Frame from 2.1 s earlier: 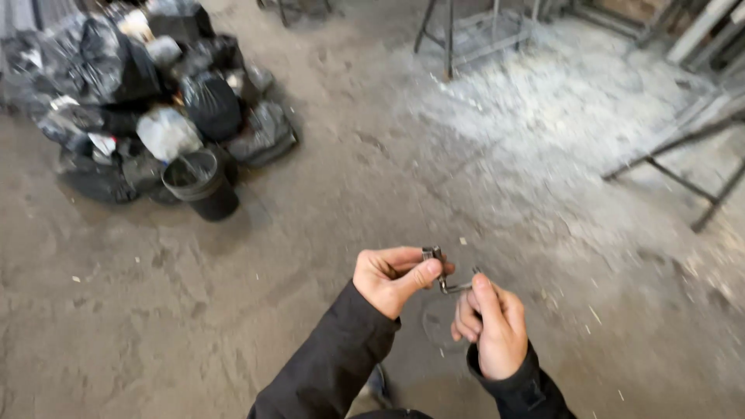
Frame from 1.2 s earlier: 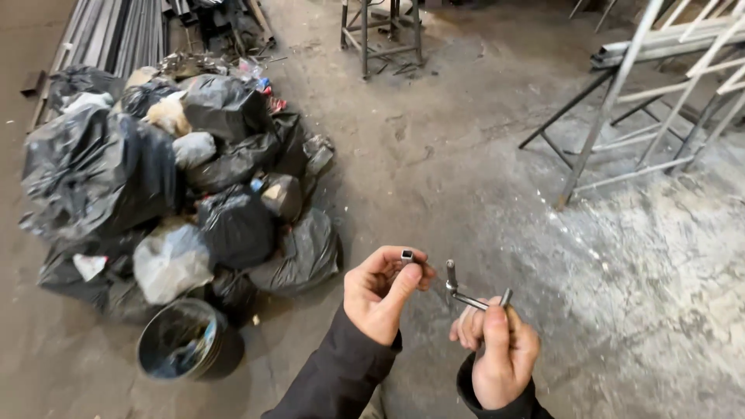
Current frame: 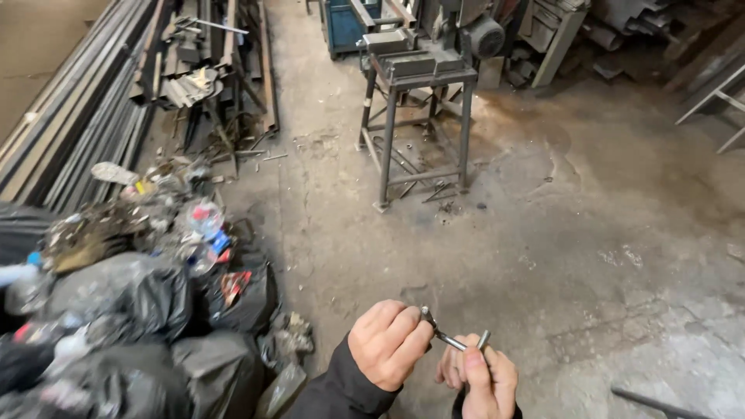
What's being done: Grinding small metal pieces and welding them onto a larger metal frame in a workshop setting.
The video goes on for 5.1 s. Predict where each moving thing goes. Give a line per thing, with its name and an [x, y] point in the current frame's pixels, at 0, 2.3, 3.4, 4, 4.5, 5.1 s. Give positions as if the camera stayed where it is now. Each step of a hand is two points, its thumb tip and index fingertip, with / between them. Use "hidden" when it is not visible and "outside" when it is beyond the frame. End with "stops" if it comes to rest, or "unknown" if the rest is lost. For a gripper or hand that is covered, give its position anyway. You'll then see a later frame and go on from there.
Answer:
bent metal crank handle: [449, 340] [417, 53] [430, 33] stops
left hand: [431, 332]/[432, 321] [336, 110]/[335, 111] [424, 31]/[426, 31] stops
right hand: [474, 350]/[465, 379] [415, 52]/[414, 54] [431, 30]/[427, 36] [427, 26]/[429, 31] stops

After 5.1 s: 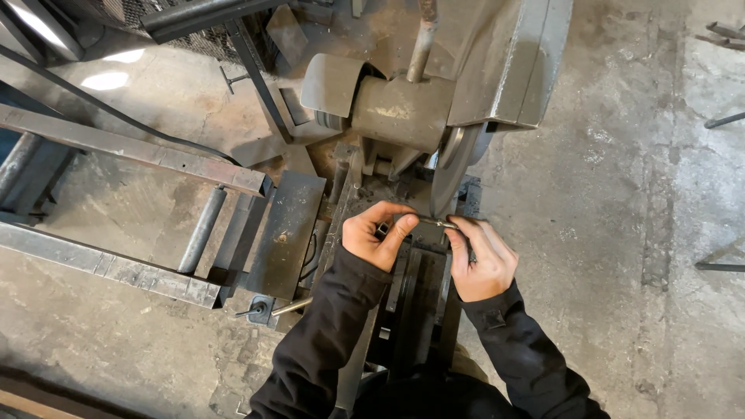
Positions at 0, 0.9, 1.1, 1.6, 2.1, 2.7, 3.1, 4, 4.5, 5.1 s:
bent metal crank handle: [446, 225] [447, 227] [446, 228] [447, 229] [447, 235] [447, 236] [450, 236] [448, 242] [453, 233] [453, 228]
right hand: [448, 224]/[446, 218] [444, 227]/[443, 226] [444, 228]/[442, 227] [445, 238]/[441, 235] [449, 235]/[442, 238] [451, 225]/[447, 238] [462, 248]/[454, 222] [444, 253]/[443, 241] [447, 248]/[444, 235] [448, 238]/[442, 228]

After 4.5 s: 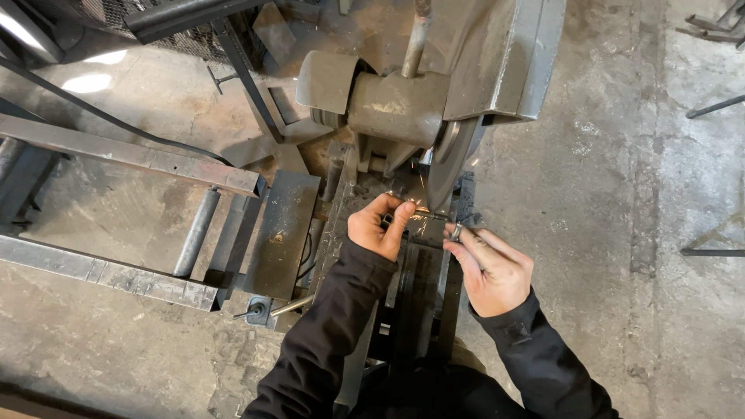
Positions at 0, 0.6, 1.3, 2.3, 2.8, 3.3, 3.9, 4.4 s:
bent metal crank handle: [452, 226] [452, 221] [454, 215] [455, 214] [463, 236] [476, 242] [467, 215] [466, 197]
short square metal tube: [387, 220] [385, 219] [385, 220] [385, 220] [391, 237] [395, 245] [394, 209] [393, 195]
left hand: [409, 204]/[408, 213] [408, 204]/[406, 215] [408, 205]/[405, 218] [408, 206]/[404, 219] [423, 221]/[419, 223] [433, 233]/[426, 228] [425, 197]/[418, 199] [419, 181]/[415, 189]
right hand: [447, 240]/[444, 228] [448, 231]/[443, 221] [455, 209]/[451, 215] [457, 207]/[454, 215] [461, 260]/[455, 260] [470, 271]/[472, 264] [468, 233]/[469, 224] [464, 200]/[460, 196]

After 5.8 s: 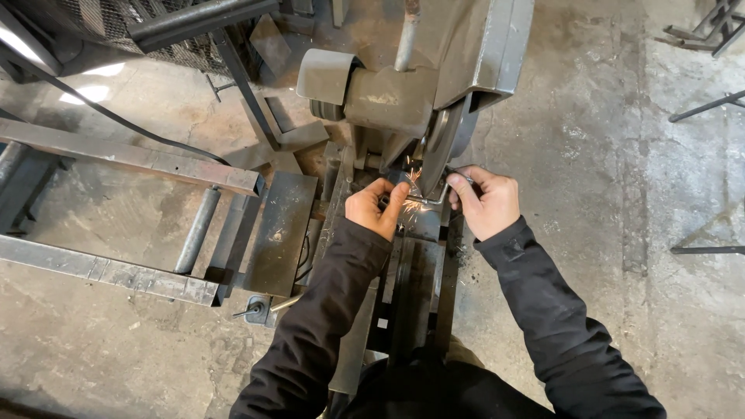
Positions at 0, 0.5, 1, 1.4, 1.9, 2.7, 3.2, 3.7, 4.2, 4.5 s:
bent metal crank handle: [443, 194] [439, 198] [437, 203] [441, 225] [490, 255] [477, 296] [472, 241] [461, 203] [454, 200] [453, 201]
short square metal tube: [383, 201] [382, 201] [382, 203] [382, 215] [393, 246] [432, 284] [418, 270] [432, 257] [427, 256] [425, 258]
left hand: [405, 187]/[400, 200] [402, 186]/[399, 203] [401, 186]/[398, 205] [408, 201]/[401, 218] [399, 258]/[413, 252] [466, 276]/[475, 273] [448, 257]/[450, 246] [457, 240]/[455, 227] [452, 238]/[448, 224] [451, 239]/[447, 225]
right hand: [451, 174]/[449, 194] [448, 173]/[455, 204] [442, 185]/[448, 208] [446, 204]/[452, 235] [512, 225]/[508, 274] [493, 269]/[452, 258] [481, 245]/[464, 267] [470, 205]/[460, 228] [466, 205]/[454, 227] [465, 205]/[452, 227]

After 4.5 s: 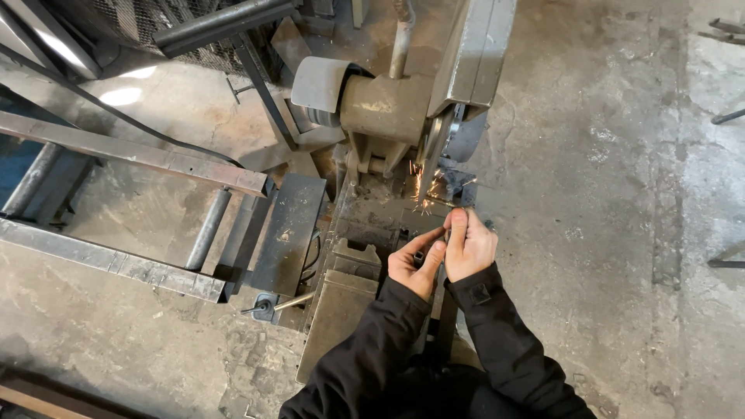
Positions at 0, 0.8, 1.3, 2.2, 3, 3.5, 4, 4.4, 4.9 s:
bent metal crank handle: [447, 205] [447, 205] [511, 237] [496, 253] [467, 194] [471, 192] [471, 190] [471, 190] [516, 234]
short square metal tube: [418, 258] [418, 258] [419, 272] [416, 274] [411, 274] [409, 274] [408, 271] [409, 268] [404, 270]
left hand: [444, 242]/[442, 229] [445, 246]/[441, 234] [454, 262]/[453, 253] [445, 265]/[450, 253] [436, 264]/[443, 253] [433, 263]/[439, 254] [431, 261]/[438, 252] [433, 262]/[440, 253] [431, 263]/[434, 252]
right hand: [458, 209]/[445, 231] [459, 211]/[449, 235] [525, 238]/[491, 263] [518, 231]/[494, 267] [481, 199]/[465, 227] [483, 198]/[466, 224] [481, 197]/[461, 224] [479, 199]/[458, 228] [533, 237]/[501, 260]

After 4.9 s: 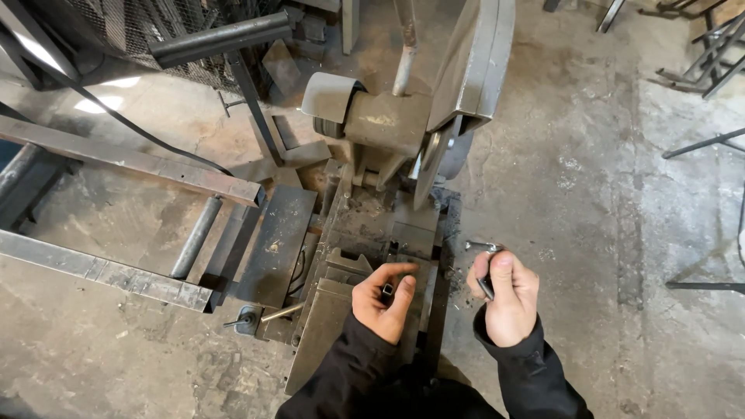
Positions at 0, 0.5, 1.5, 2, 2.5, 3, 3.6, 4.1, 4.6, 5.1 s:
bent metal crank handle: [490, 251] [497, 253] [447, 202] [479, 247] [481, 273] [483, 285] [473, 284] [492, 276] [489, 272] [487, 286]
short square metal tube: [387, 290] [388, 289] [380, 285] [390, 278] [389, 274] [408, 279] [434, 285] [459, 277] [460, 273] [471, 262]
left hand: [412, 282]/[415, 272] [412, 283]/[416, 271] [404, 281]/[408, 269] [387, 289]/[399, 274] [388, 290]/[407, 277] [408, 293]/[426, 246] [429, 292]/[445, 232] [473, 291]/[459, 276] [472, 290]/[462, 276] [338, 284]/[333, 275]
right hand: [505, 254]/[478, 277] [515, 252]/[487, 277] [458, 212]/[442, 231] [493, 246]/[469, 270] [494, 251]/[480, 279] [488, 282]/[473, 300] [475, 285]/[470, 282] [490, 277]/[476, 287] [490, 275]/[472, 296] [500, 262]/[472, 292]

